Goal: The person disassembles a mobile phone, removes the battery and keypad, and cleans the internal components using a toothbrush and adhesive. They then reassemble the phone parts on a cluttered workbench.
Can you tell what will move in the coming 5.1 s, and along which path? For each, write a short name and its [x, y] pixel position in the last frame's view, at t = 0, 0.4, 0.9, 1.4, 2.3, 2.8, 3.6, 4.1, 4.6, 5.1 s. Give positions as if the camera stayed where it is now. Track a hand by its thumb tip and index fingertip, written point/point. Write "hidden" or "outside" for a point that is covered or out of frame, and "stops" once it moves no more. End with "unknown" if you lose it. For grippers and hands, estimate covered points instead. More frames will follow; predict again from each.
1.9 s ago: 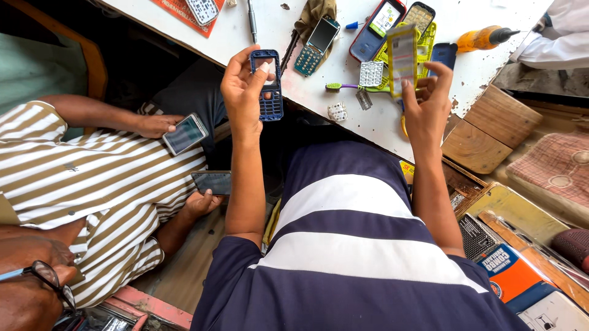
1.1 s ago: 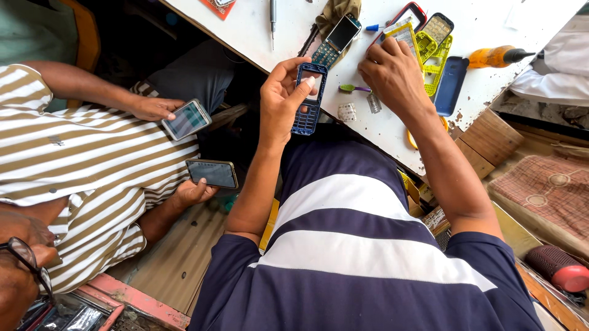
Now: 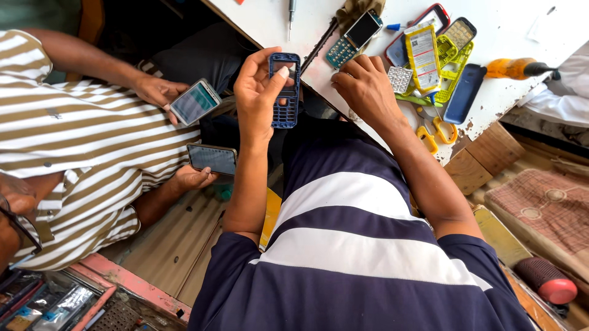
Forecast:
dark blue phone front housing: [284, 90] [314, 101] [368, 114] [376, 118] [385, 112] [386, 112] [389, 124] [379, 113] [330, 91] [349, 85]
left hand: [285, 70]/[278, 49] [318, 83]/[317, 58] [379, 101]/[383, 72] [387, 109]/[393, 79] [397, 107]/[409, 80] [398, 108]/[412, 81] [400, 116]/[412, 91] [388, 100]/[395, 72] [327, 70]/[333, 48] [337, 55]/[355, 41]
right hand: [335, 86]/[335, 80] [359, 85]/[363, 77] [420, 97]/[424, 86] [420, 101]/[432, 87] [419, 98]/[425, 88] [419, 98]/[425, 91] [424, 109]/[420, 98] [426, 95]/[420, 87] [430, 108]/[446, 91] [416, 88]/[424, 83]

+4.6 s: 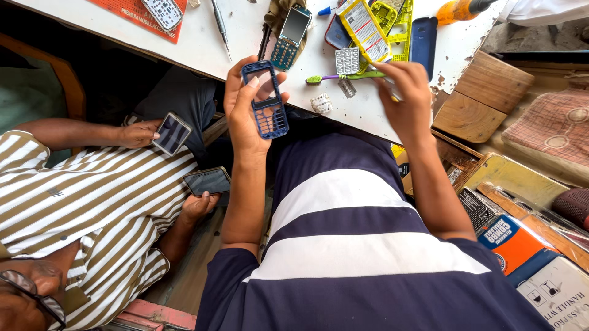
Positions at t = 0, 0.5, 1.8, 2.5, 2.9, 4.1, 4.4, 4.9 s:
dark blue phone front housing: [265, 99] [281, 87] [320, 71] [325, 70] [327, 67] [338, 80] [341, 87] [343, 85]
white-backed rubber keypad: [347, 61] [347, 56] [320, 92] [325, 94] [325, 89] [328, 102] [329, 107] [332, 106]
left hand: [253, 81]/[254, 57] [257, 63]/[270, 43] [310, 84]/[303, 63] [317, 89]/[311, 64] [319, 100]/[308, 60] [322, 98]/[321, 94] [324, 99]/[323, 99] [326, 97]/[327, 98]
right hand: [378, 79]/[385, 58] [355, 64]/[358, 58] [328, 85]/[335, 63] [333, 85]/[339, 66] [333, 88]/[338, 61] [363, 63]/[362, 35] [358, 62]/[355, 49] [359, 53]/[363, 45]

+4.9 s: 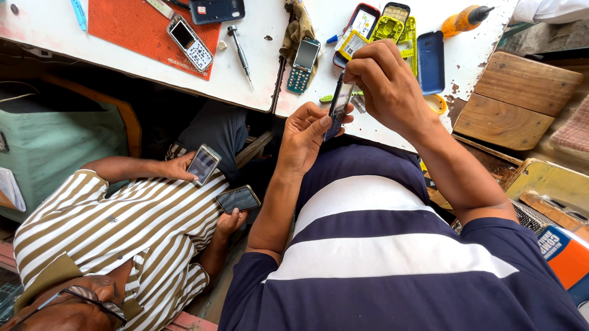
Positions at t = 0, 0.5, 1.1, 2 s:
dark blue phone front housing: [339, 106] [339, 108] [339, 127] [335, 110]
white-backed rubber keypad: [334, 125] [334, 127] [328, 142] [331, 130]
left hand: [326, 117]/[327, 118] [324, 117]/[325, 123] [320, 134]/[318, 137] [317, 118]/[320, 124]
right hand: [351, 77]/[350, 70] [351, 82]/[353, 77] [359, 99]/[357, 90] [349, 85]/[351, 80]

